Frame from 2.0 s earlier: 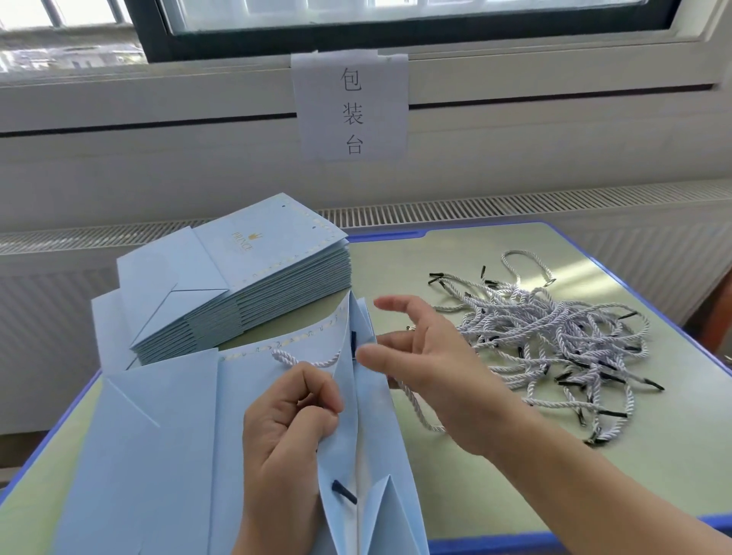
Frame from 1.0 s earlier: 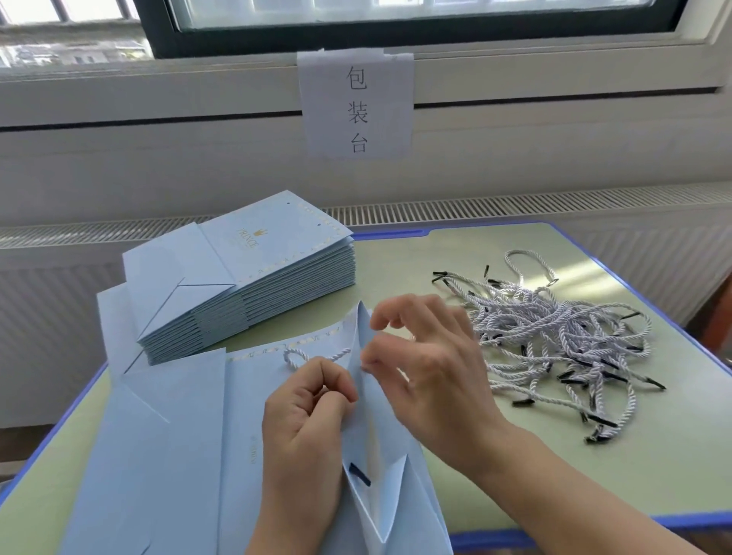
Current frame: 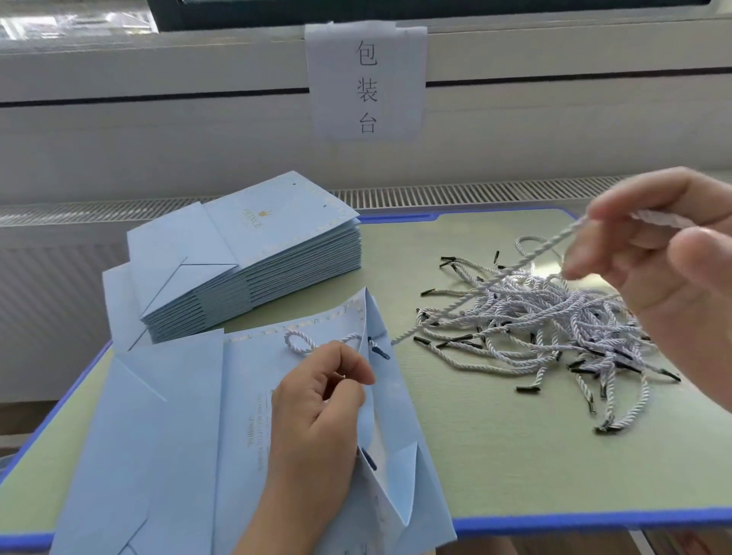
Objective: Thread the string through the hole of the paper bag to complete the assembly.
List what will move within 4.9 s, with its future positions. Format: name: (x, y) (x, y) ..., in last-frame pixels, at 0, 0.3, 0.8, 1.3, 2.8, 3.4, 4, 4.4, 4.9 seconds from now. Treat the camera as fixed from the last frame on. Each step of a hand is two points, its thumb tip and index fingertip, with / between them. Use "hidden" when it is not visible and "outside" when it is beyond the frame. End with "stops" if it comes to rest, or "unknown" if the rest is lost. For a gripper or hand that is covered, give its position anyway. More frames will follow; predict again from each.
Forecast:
light blue paper bag: (246, 441) (246, 438) (237, 427) (233, 425) (245, 416) (248, 422) (241, 428) (255, 430) (248, 436)
white rope with black tips: (560, 237) (572, 262) (412, 380) (411, 384) (440, 448) (427, 429) (469, 363) (494, 376) (495, 396)
white rope with black tips: (297, 342) (296, 339) (289, 331) (284, 329) (287, 329) (295, 334) (288, 333) (307, 334) (327, 351)
left hand: (355, 391)/(380, 383) (351, 391)/(372, 384) (330, 400)/(340, 391) (328, 404)/(342, 391) (344, 394)/(367, 396) (351, 393)/(377, 391) (339, 395)/(359, 390) (415, 392)/(412, 341) (303, 350)/(303, 345)
right hand: (671, 227)/(588, 196) (650, 209)/(628, 211) (420, 447)/(396, 437) (398, 456)/(401, 483) (407, 454)/(348, 437) (415, 384)/(395, 396) (466, 367)/(432, 323) (466, 355)/(440, 325) (369, 415)/(380, 411)

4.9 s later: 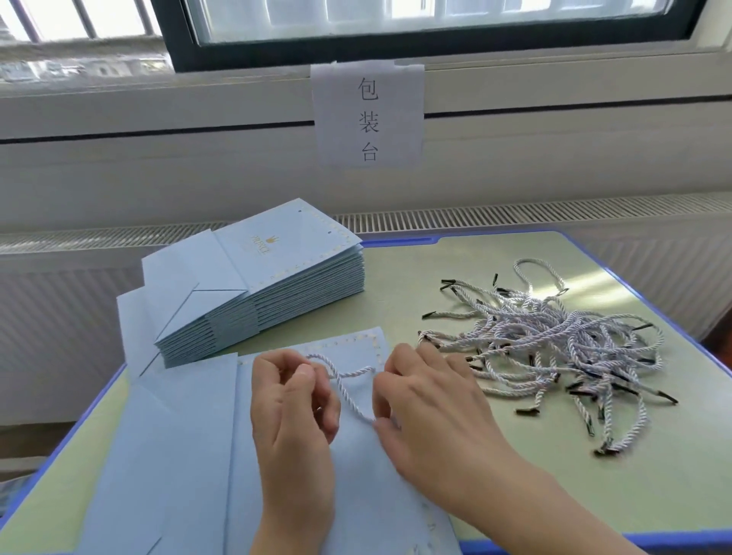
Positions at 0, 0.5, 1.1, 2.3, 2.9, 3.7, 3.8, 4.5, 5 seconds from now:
light blue paper bag: (257, 458) (262, 461) (351, 415) (457, 144) (511, 149) (520, 212) (533, 217) (515, 177) (508, 252)
white rope with black tips: (493, 419) (494, 439) (533, 393) (500, 253) (542, 258) (520, 282) (527, 285) (525, 270) hidden
white rope with black tips: (332, 374) (379, 392) (464, 400) (528, 166) (563, 160) (542, 188) (533, 175) (530, 153) (510, 231)
pile of white ropes: (549, 343) (549, 343) (549, 343) (526, 358) (545, 386) stops
left hand: (309, 374)/(309, 369) (315, 357)/(319, 376) (418, 432)/(415, 397) (432, 169)/(422, 152) (474, 166)/(461, 157) (476, 212)/(468, 204) (483, 215)/(477, 210) (480, 193)/(443, 163) (503, 250)/(463, 216)
right hand: (372, 437)/(383, 433) (409, 324)/(394, 312) (429, 319)/(440, 332) (529, 269)/(507, 302) (608, 239)/(586, 246) (523, 197)/(532, 195) (516, 176)/(522, 179) (558, 173)/(579, 151) (541, 243)/(543, 240)

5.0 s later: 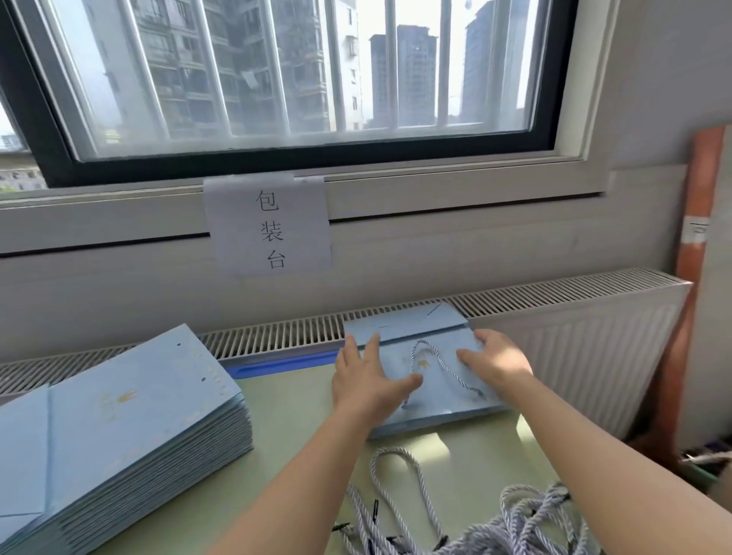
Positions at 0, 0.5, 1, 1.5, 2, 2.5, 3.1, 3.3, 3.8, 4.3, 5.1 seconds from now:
light blue paper bag: (89, 419) (89, 419) (89, 419) (89, 419) (89, 419) (88, 430) outside outside outside outside outside
white rope with black tips: hidden hidden hidden (457, 469) (455, 320) (399, 422) (300, 494) (304, 539) outside outside outside
left hand: (418, 369)/(374, 329) (427, 382)/(400, 353) (362, 394)/(360, 373) (449, 502)/(453, 448) (441, 427)/(459, 431) (161, 463)/(133, 403) outside outside outside/(239, 466) (327, 544)/outside outside
right hand: (458, 352)/(462, 345) (444, 361)/(448, 339) (422, 447)/(447, 464) (441, 459)/(457, 490) (462, 313)/(422, 356) (367, 358)/(346, 382) (283, 398)/(238, 453) (244, 481)/(237, 488) outside outside outside

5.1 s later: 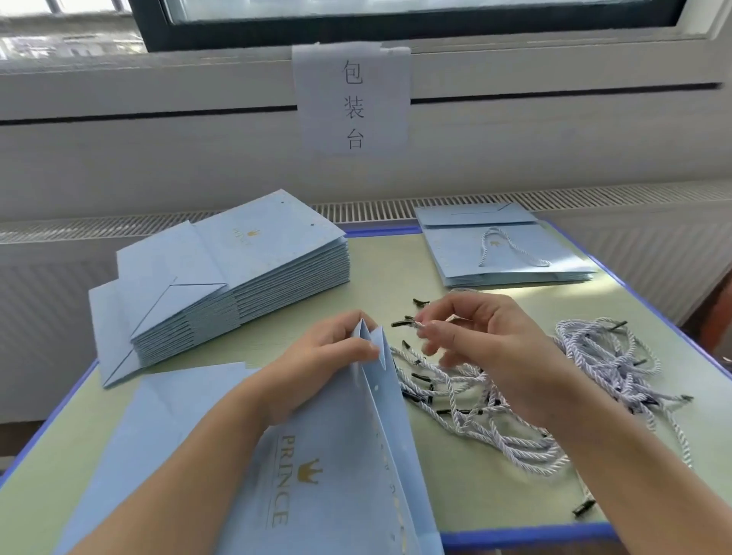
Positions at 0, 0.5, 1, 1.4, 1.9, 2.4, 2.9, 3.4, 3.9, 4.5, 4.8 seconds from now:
light blue paper bag: (274, 463) (249, 460) (251, 465) (254, 463) (254, 461) (256, 455) (267, 451) (260, 459) (250, 459) (214, 462) (208, 466)
white rope with black tips: (440, 349) (438, 388) (441, 428) (429, 449) (427, 457) (423, 458) (417, 444) (395, 394) (409, 403) (378, 377) (446, 340)
left hand: (381, 357)/(381, 356) (373, 355)/(373, 352) (367, 356)/(371, 351) (367, 355)/(368, 349) (369, 353)/(365, 346) (367, 358)/(373, 347) (358, 358)/(376, 347) (346, 355)/(369, 335) (347, 355)/(372, 334) (300, 360)/(324, 330) (300, 362)/(324, 330)
right hand: (417, 328)/(420, 336) (405, 345)/(401, 358) (397, 363)/(402, 380) (382, 376)/(380, 398) (367, 374)/(373, 398) (359, 374)/(357, 399) (379, 385)/(382, 363) (353, 369)/(343, 363) (383, 332)/(367, 328) (374, 365)/(359, 342) (451, 340)/(445, 337)

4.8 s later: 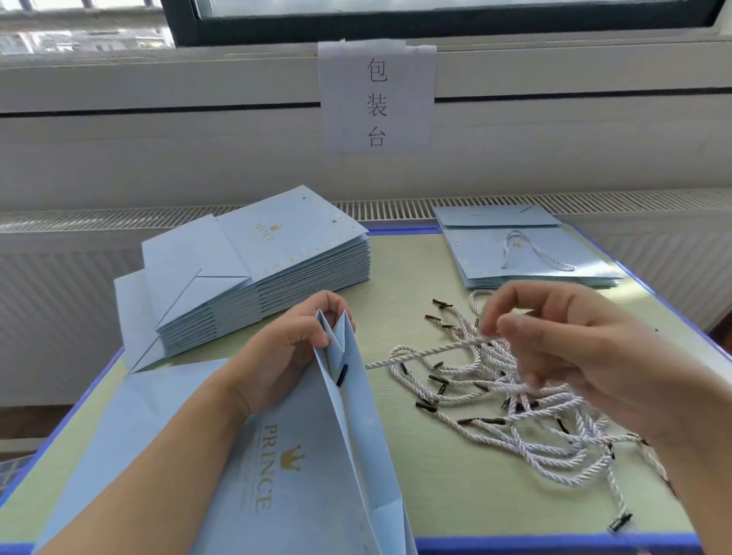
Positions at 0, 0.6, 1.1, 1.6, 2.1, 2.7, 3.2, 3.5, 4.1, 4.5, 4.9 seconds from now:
white rope with black tips: (480, 341) (546, 289) (461, 438) (418, 414) (419, 412) (412, 404) (388, 403) (389, 399) (413, 415) (404, 423) (412, 403)
right hand: (487, 341)/(479, 337) (659, 233)/(625, 247) (479, 411)/(439, 419) (401, 479)/(373, 468) (399, 505)/(355, 487) (370, 512)/(383, 524) (372, 503)/(369, 468) (362, 505)/(333, 464) (363, 485)/(342, 492) (370, 474)/(368, 465) (385, 395)/(359, 337)

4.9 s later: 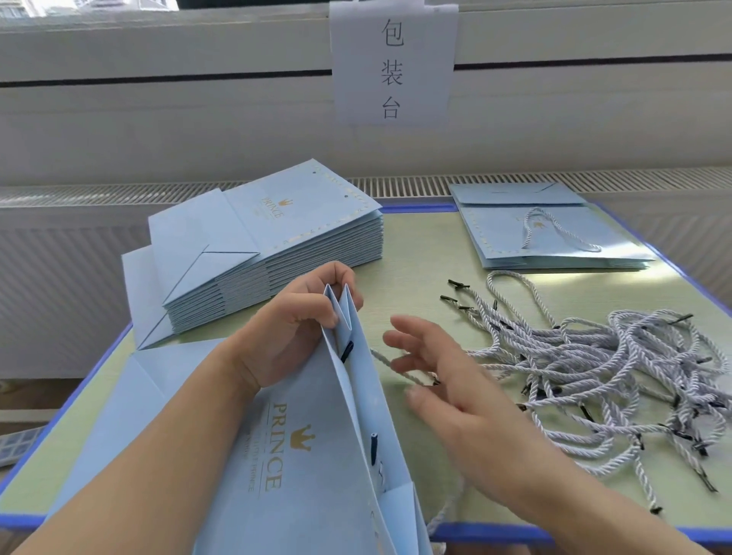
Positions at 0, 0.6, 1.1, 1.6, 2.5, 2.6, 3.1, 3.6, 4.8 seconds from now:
light blue paper bag: (252, 437) (254, 436) (256, 434) (254, 436) (346, 297) (306, 210) (377, 382) (366, 433) (283, 434)
white rope with black tips: (429, 387) (474, 336) (490, 365) (420, 366) (421, 332) (422, 329) (422, 305) (451, 410) (360, 420)
left hand: (331, 332)/(354, 298) (332, 336)/(354, 299) (339, 337)/(362, 309) (389, 312)/(382, 312) (247, 247)/(257, 195) (200, 195)/(192, 128) outside/(453, 408) (586, 286)/(490, 263) (426, 320)/(425, 329)
right hand: (400, 378)/(374, 317) (456, 319)/(430, 272) (471, 338)/(444, 316) (395, 387)/(399, 344) (477, 234)/(464, 194) (466, 224)/(475, 189) (518, 281)/(474, 291) (497, 332)/(473, 344) (442, 304)/(443, 316)

